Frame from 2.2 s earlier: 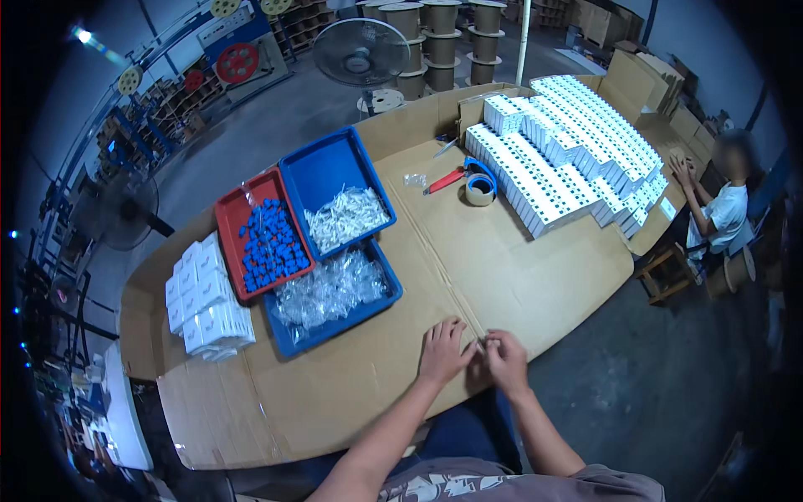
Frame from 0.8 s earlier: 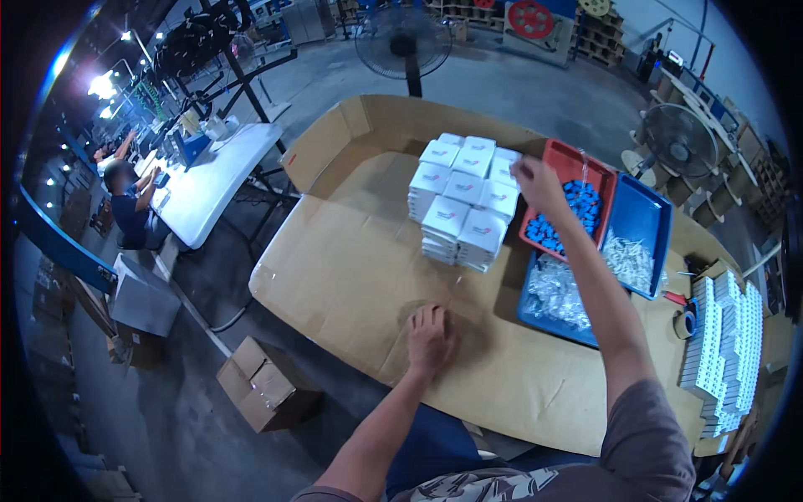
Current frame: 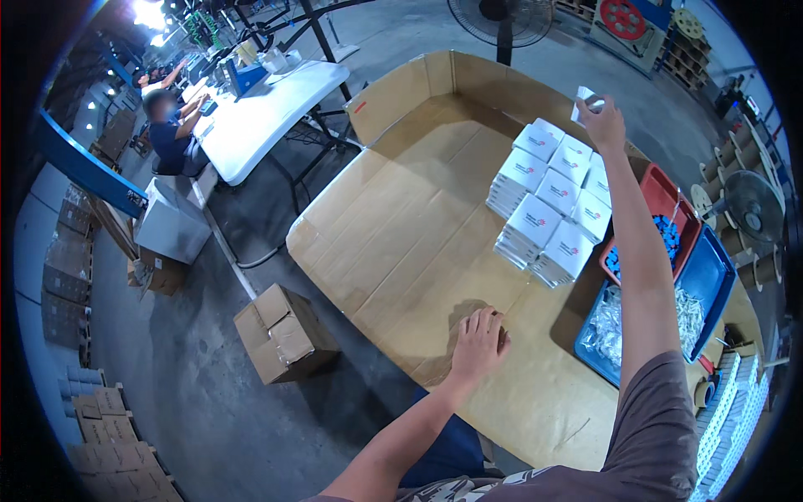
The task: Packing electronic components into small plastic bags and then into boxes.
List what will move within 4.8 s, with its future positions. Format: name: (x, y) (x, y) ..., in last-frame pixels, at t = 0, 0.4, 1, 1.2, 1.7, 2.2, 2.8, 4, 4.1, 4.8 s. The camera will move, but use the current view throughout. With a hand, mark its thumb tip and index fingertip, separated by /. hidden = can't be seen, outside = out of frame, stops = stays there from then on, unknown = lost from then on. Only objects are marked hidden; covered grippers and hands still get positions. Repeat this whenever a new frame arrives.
white plastic box base: (586, 107) (651, 241) (633, 441) (588, 464) (561, 473) (561, 474) (562, 472) (558, 473) (556, 471) (558, 462)
white square box lid: (588, 102) (658, 248) (636, 447) (590, 470) (565, 477) (565, 478) (565, 477) (562, 477) (561, 476) (561, 467)
left hand: (508, 337)/(501, 317) (502, 334)/(496, 315) (495, 325)/(491, 312) (540, 377)/(539, 366) (573, 458)/(573, 462) (567, 457)/(573, 455) (565, 460)/(572, 455) (560, 462)/(568, 452) (558, 461)/(566, 450) (561, 466)/(572, 439)
right hand: (580, 112)/(603, 108) (627, 266)/(683, 222) (605, 447)/(660, 435) (567, 471)/(613, 456) (543, 483)/(580, 460) (546, 490)/(580, 460) (553, 490)/(579, 463) (556, 495)/(572, 461) (556, 494)/(570, 460) (539, 482)/(561, 461)

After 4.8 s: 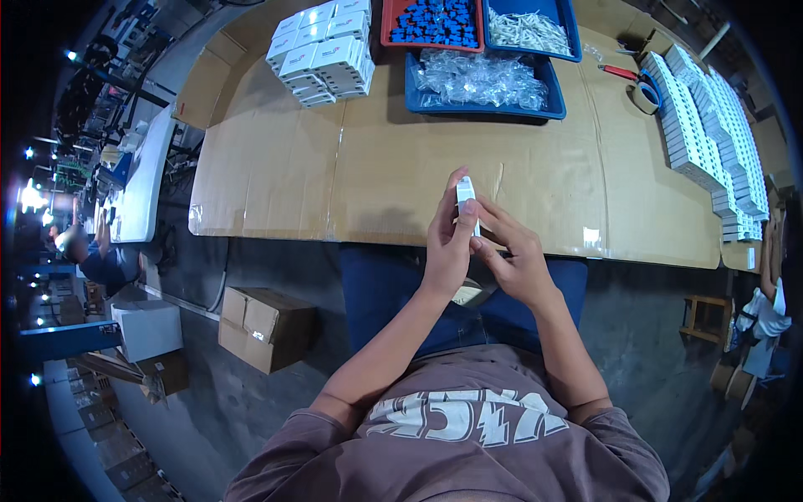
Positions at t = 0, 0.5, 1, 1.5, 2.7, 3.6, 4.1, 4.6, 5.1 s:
white plastic box base: (465, 203) (464, 209) (484, 190) (485, 211) (470, 286) (462, 268) (463, 234) (470, 259) (449, 243)
white square box lid: (473, 205) (472, 211) (493, 191) (492, 210) (486, 277) (477, 261) (471, 232) (479, 256) (459, 241)
left hand: (470, 204)/(465, 174) (467, 217)/(463, 183) (490, 197)/(481, 161) (482, 230)/(476, 169) (469, 340)/(471, 242) (474, 322)/(460, 216) (423, 212)/(480, 193) (439, 216)/(492, 217) (422, 203)/(477, 207)
right hand: (474, 246)/(475, 205) (475, 248)/(473, 211) (508, 221)/(496, 192) (494, 218)/(489, 198) (487, 301)/(480, 237) (494, 292)/(475, 225) (478, 272)/(486, 208) (458, 305)/(473, 220) (438, 286)/(454, 204)

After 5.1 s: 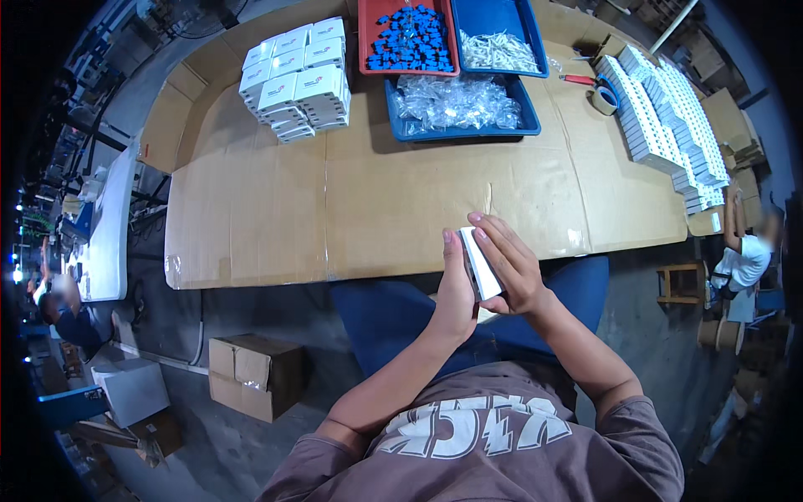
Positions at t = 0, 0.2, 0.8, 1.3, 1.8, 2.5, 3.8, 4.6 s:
white plastic box base: (476, 266) (463, 260) (449, 250) (473, 269) (469, 254) (468, 242) (476, 246) (471, 250)
white square box lid: (484, 264) (472, 256) (459, 246) (482, 265) (476, 250) (480, 241) (484, 243) (480, 249)
left hand: (444, 232)/(489, 229) (431, 227)/(475, 225) (427, 238)/(454, 212) (484, 313)/(460, 234) (437, 250)/(460, 219) (484, 247)/(465, 230) (496, 278)/(462, 222) (482, 273)/(461, 228)
right hand: (475, 308)/(478, 231) (468, 301)/(463, 224) (487, 248)/(479, 226) (472, 287)/(470, 243) (482, 286)/(487, 235) (494, 257)/(487, 229) (484, 255)/(470, 236) (480, 267)/(469, 246)

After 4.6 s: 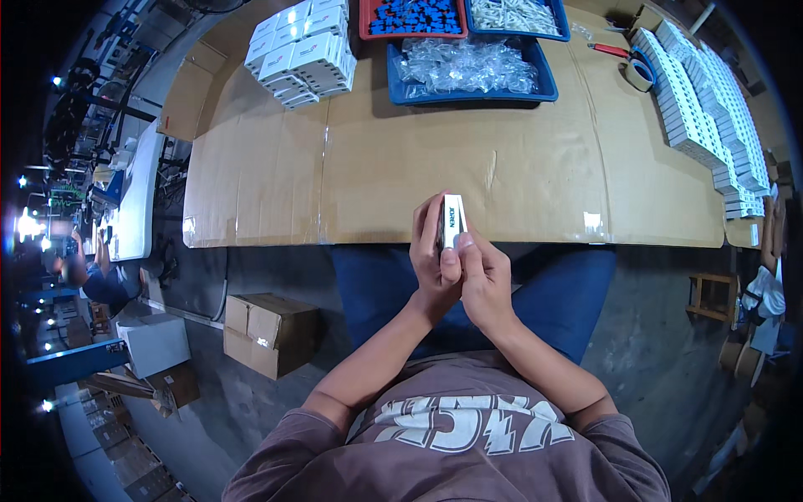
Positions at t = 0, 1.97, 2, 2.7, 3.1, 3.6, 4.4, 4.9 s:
white plastic box base: (450, 222) (487, 236) (487, 237) (471, 216) (460, 226) (468, 224) (473, 219) (485, 236)
white square box lid: (462, 221) (504, 231) (504, 232) (482, 214) (472, 227) (480, 221) (487, 225) (493, 228)
left hand: (452, 248)/(442, 196) (476, 220)/(505, 220) (475, 221)/(504, 221) (481, 251)/(464, 188) (453, 271)/(447, 190) (467, 248)/(464, 196) (470, 239)/(471, 197) (438, 195)/(486, 194)
right hand: (461, 242)/(455, 218) (517, 263)/(506, 200) (518, 264)/(506, 199) (483, 242)/(486, 199) (459, 251)/(475, 212) (483, 241)/(479, 208) (491, 237)/(485, 236) (487, 265)/(502, 196)

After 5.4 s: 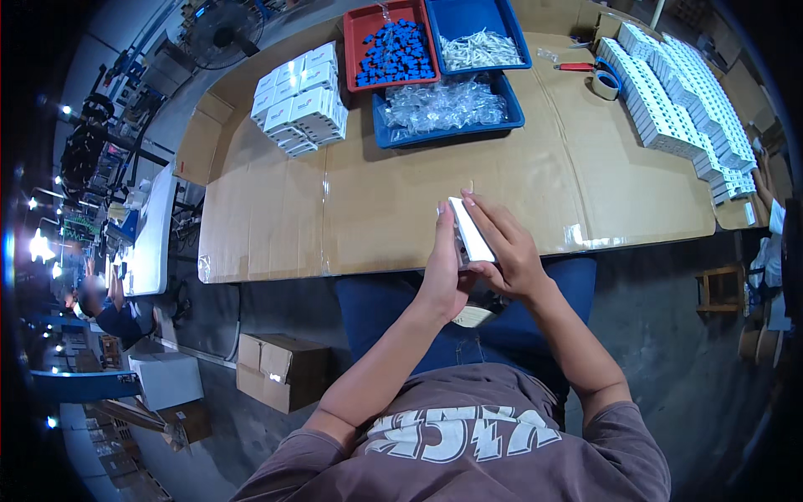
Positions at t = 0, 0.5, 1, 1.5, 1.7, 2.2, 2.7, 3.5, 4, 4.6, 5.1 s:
white plastic box base: (464, 236) (457, 256) (447, 233) (446, 230) (441, 232) (426, 238) (433, 225) (440, 203) stops
white square box lid: (473, 231) (469, 247) (464, 235) (458, 232) (457, 232) (480, 218) (492, 205) (505, 205) (499, 195) stops
left hand: (441, 207)/(481, 208) (434, 226)/(471, 220) (435, 237)/(450, 205) (444, 250)/(444, 208) (433, 240)/(443, 218) (391, 229)/(424, 219) (419, 233)/(402, 215) (450, 224)/(423, 198) stops
right hand: (465, 270)/(471, 201) (479, 277)/(466, 216) (477, 263)/(477, 209) (457, 264)/(464, 220) (460, 254)/(461, 219) (498, 212)/(494, 216) (515, 226)/(517, 223) (507, 230)/(507, 209) (504, 223)/(510, 196) (500, 108)/(498, 103) (475, 95)/(477, 89)

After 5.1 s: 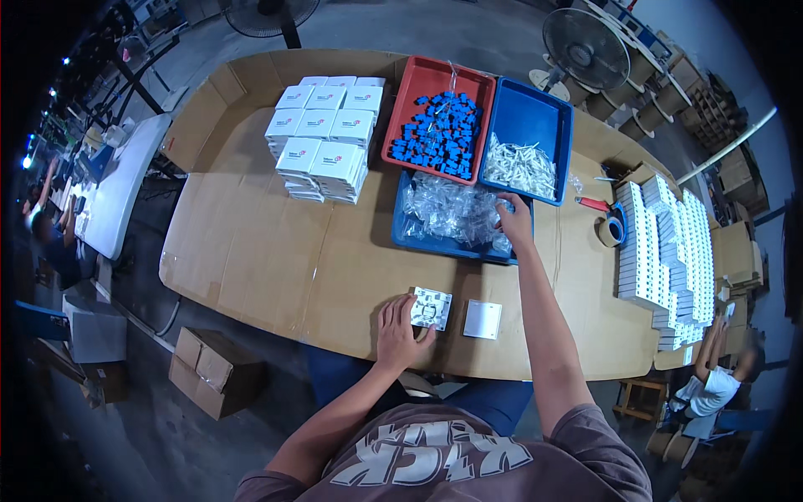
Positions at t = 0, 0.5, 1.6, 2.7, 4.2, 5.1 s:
small clear plastic bag: hidden (508, 232) (476, 312) (457, 311) (451, 304) (462, 314)
left hand: (431, 325)/(413, 297) (431, 321)/(415, 293) (458, 309)/(458, 308) (450, 300)/(453, 298) (454, 312)/(459, 307) (454, 323)/(450, 321)
right hand: (498, 203)/(501, 194) (517, 217)/(510, 210) (492, 314)/(484, 305) (487, 309)/(496, 294) (460, 324)/(464, 309) (469, 316)/(467, 313)

